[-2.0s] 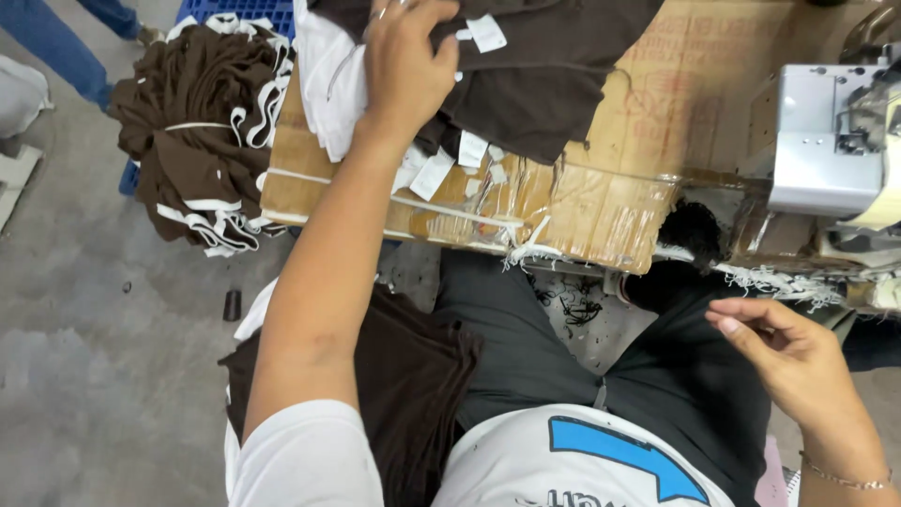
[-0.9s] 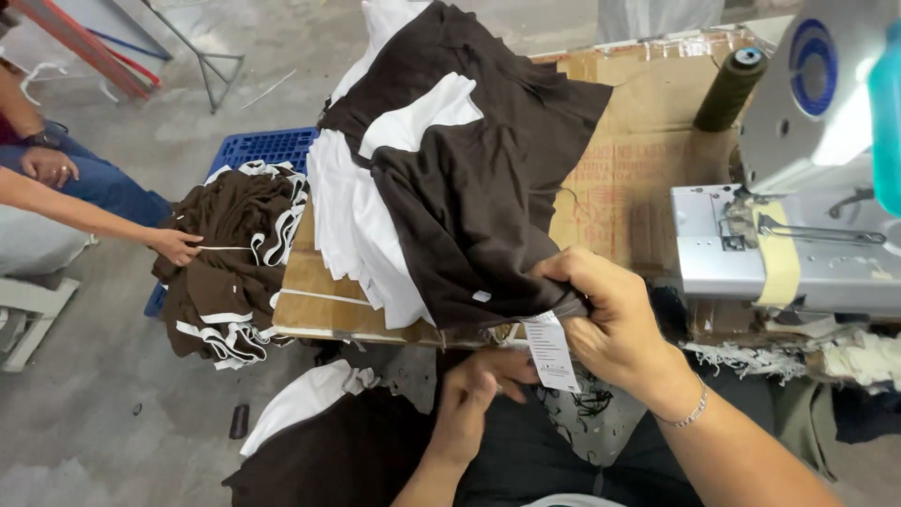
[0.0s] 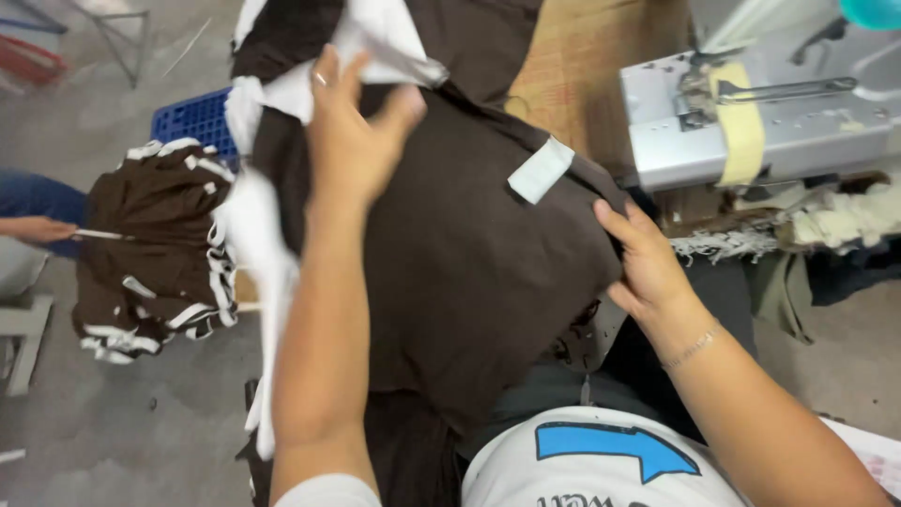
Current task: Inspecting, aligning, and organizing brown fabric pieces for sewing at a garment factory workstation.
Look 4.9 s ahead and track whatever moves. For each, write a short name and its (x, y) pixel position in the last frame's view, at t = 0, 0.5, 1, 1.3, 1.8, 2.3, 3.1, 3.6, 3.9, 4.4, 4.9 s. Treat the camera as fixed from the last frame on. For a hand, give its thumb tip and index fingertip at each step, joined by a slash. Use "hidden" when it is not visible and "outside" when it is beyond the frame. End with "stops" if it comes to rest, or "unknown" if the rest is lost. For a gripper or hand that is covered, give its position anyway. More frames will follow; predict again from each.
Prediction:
brown shirt with white sleeves: (443, 253) (414, 189) (410, 195) (401, 189) (396, 195) (387, 196) (389, 205) (389, 205) (388, 203) (390, 201) (393, 187)
left hand: (404, 111)/(369, 69) (562, 281)/(549, 260) (521, 265)/(535, 254) (519, 267)/(529, 262) (397, 278)/(424, 265) (414, 294)/(439, 269) (436, 282)/(425, 294) (426, 283)/(434, 283) (433, 292)/(439, 282) (441, 297)/(439, 279) (438, 283)/(437, 274)
right hand: (598, 213)/(587, 189) (566, 212)/(567, 205) (548, 233)/(555, 203) (519, 285)/(530, 217) (581, 258)/(556, 253) (516, 303)/(487, 268) (495, 282)/(505, 284) (493, 279)/(506, 273) (509, 277)/(502, 278) (493, 282)/(496, 272) (487, 268)/(493, 266)

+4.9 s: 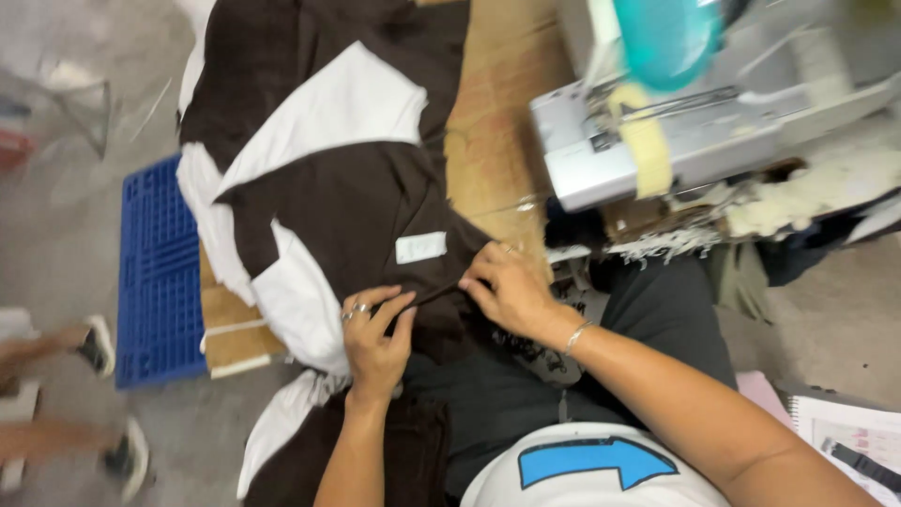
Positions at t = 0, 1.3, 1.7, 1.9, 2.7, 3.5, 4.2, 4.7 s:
brown shirt with white sleeves: (359, 218) (505, 208) (500, 215) (505, 222) (502, 220) (501, 219) (500, 215) (498, 212)
left hand: (413, 306)/(411, 297) (583, 75)/(554, 90) (583, 60)/(554, 80) (566, 62)/(555, 62) (508, 317)/(503, 311) (517, 314)/(521, 304) (523, 305)/(524, 303) (505, 302)/(522, 316)
right hand: (462, 284)/(468, 281) (655, 188)/(641, 152) (634, 211)/(633, 175) (631, 215)/(627, 184) (641, 252)/(639, 238) (562, 326)/(574, 335) (562, 316)/(564, 309) (565, 308)/(552, 315)

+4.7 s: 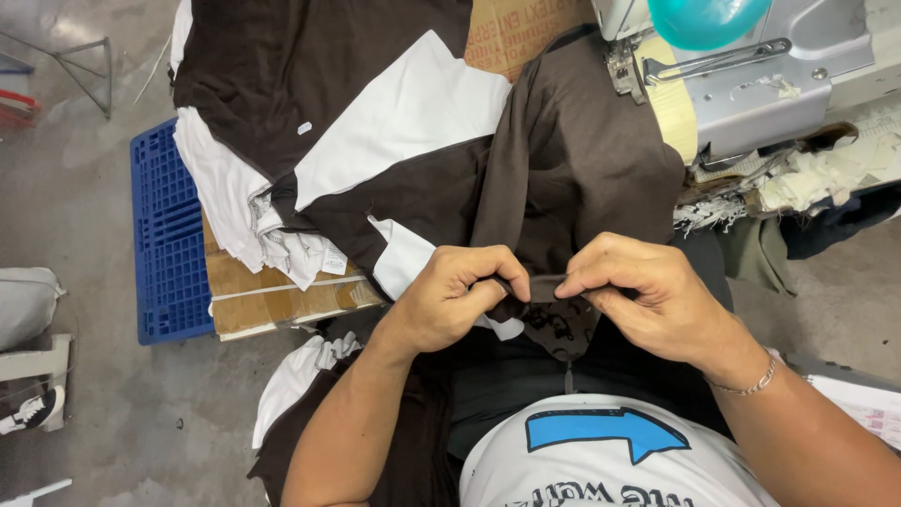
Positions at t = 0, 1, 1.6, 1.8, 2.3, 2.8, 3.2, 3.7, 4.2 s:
brown shirt with white sleeves: (507, 183) (372, 247) (361, 243) (374, 246) (445, 202) (466, 173) (497, 169) (482, 182) (495, 187)
left hand: (512, 281)/(530, 295) (104, 299)/(129, 336) outside/(66, 342) (2, 352)/(77, 323) (296, 164)/(285, 162) (428, 174)/(404, 179) (487, 237)/(465, 214) (435, 207)/(447, 203) (441, 197)/(462, 196)
right hand: (578, 286)/(563, 294) (684, 140)/(670, 138) (608, 149)/(597, 144) (613, 190)/(611, 185) (617, 233)/(616, 231) (614, 231)/(612, 224) (606, 228)/(606, 224) (606, 222)/(609, 224) (609, 228)/(611, 231)

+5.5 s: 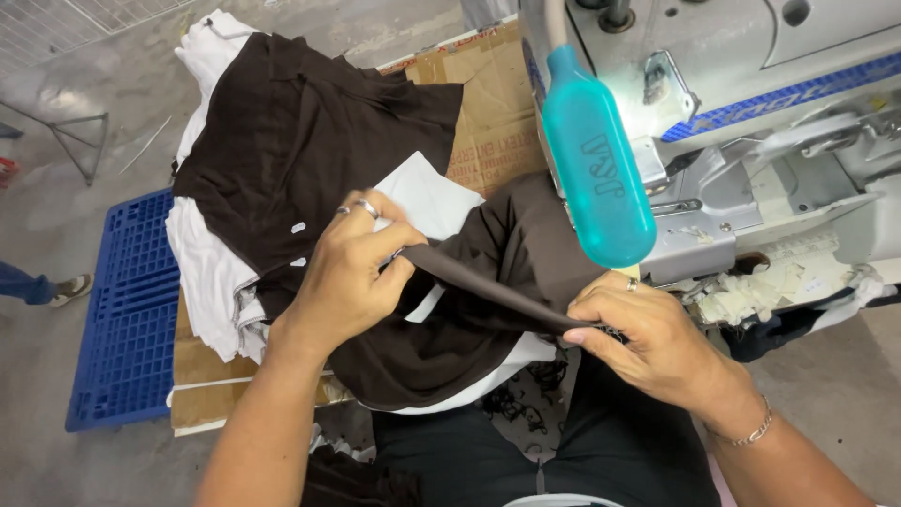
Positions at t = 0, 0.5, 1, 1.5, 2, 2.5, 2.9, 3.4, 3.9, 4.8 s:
brown shirt with white sleeves: (458, 303) (446, 296) (473, 287) (482, 275) (449, 277) (441, 286) (437, 281) (420, 285) (405, 287) (391, 332)
left hand: (405, 250)/(422, 251) (380, 255)/(388, 266) (418, 332)/(416, 322) (486, 349)/(460, 344) (562, 361)/(535, 355) (584, 340)/(560, 319) (561, 313)/(569, 275) (563, 303)/(553, 251) (560, 310)/(545, 253) (527, 255)/(540, 235)
right hand: (568, 326)/(569, 326) (600, 264)/(557, 240) (565, 335)/(569, 329) (577, 340)/(575, 336) (578, 343)/(570, 333) (585, 330)/(578, 324) (603, 307)/(599, 301) (591, 275)/(606, 280) (584, 278)/(594, 264) (609, 262)/(615, 261)

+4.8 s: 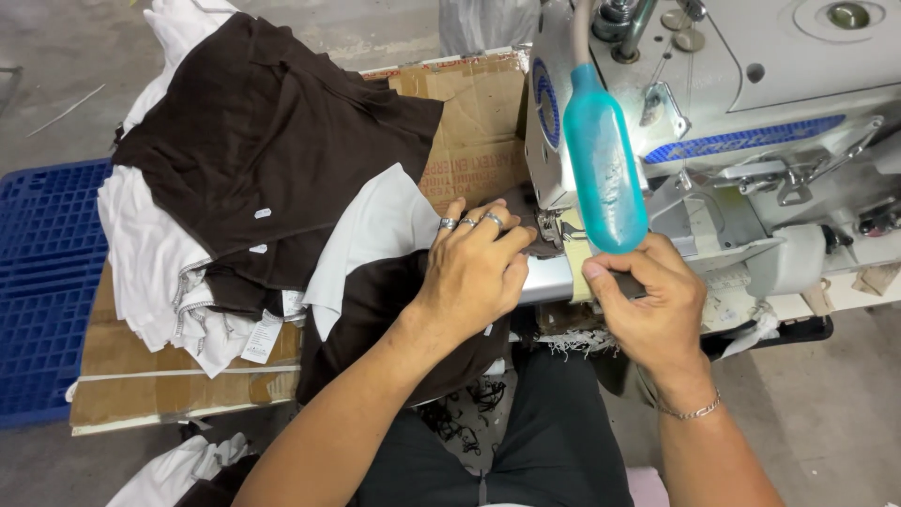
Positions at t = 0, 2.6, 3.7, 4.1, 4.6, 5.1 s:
brown shirt with white sleeves: (387, 303) outside outside stops
brown shirt with white sleeves: (268, 130) (268, 130) (299, 185) (291, 245) (228, 395) (346, 291)
left hand: (519, 251)/(531, 236) outside (287, 259)/(284, 247) (28, 294)/(72, 258) (32, 175)/(12, 150) (473, 384)/(466, 363)
right hand: (590, 262)/(595, 262) outside/(310, 503) (349, 179)/(345, 182) (330, 375)/(309, 367) (495, 422)/(494, 437) (471, 322)/(469, 325)

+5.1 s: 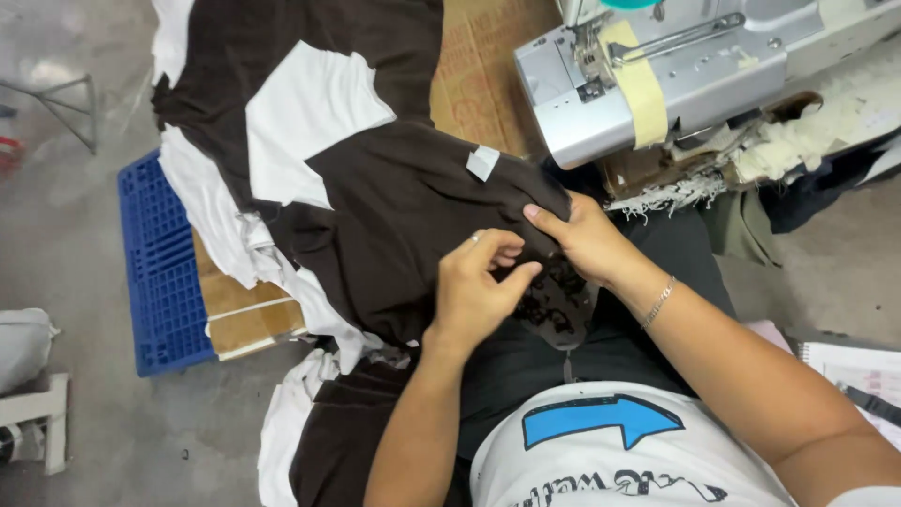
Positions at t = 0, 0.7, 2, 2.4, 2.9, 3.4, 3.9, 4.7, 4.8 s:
brown shirt with white sleeves: (394, 204) (395, 211) (379, 210) (378, 209) (379, 212) (371, 209) (370, 206) (362, 207) (361, 193)
left hand: (536, 266)/(522, 247) (504, 258)/(504, 242) (369, 275)/(385, 271) (415, 299)/(427, 264) (422, 279)/(422, 278) (421, 266)/(409, 276) (406, 270)/(421, 266) (397, 241)/(405, 238) (385, 220)/(399, 215)
right hand: (522, 200)/(523, 204) (507, 236)/(513, 214) (537, 232)/(496, 226) (506, 275)/(472, 250) (491, 264)/(495, 261) (478, 253)/(501, 255) (490, 256)/(462, 244) (470, 251)/(467, 244) (480, 243)/(476, 245)

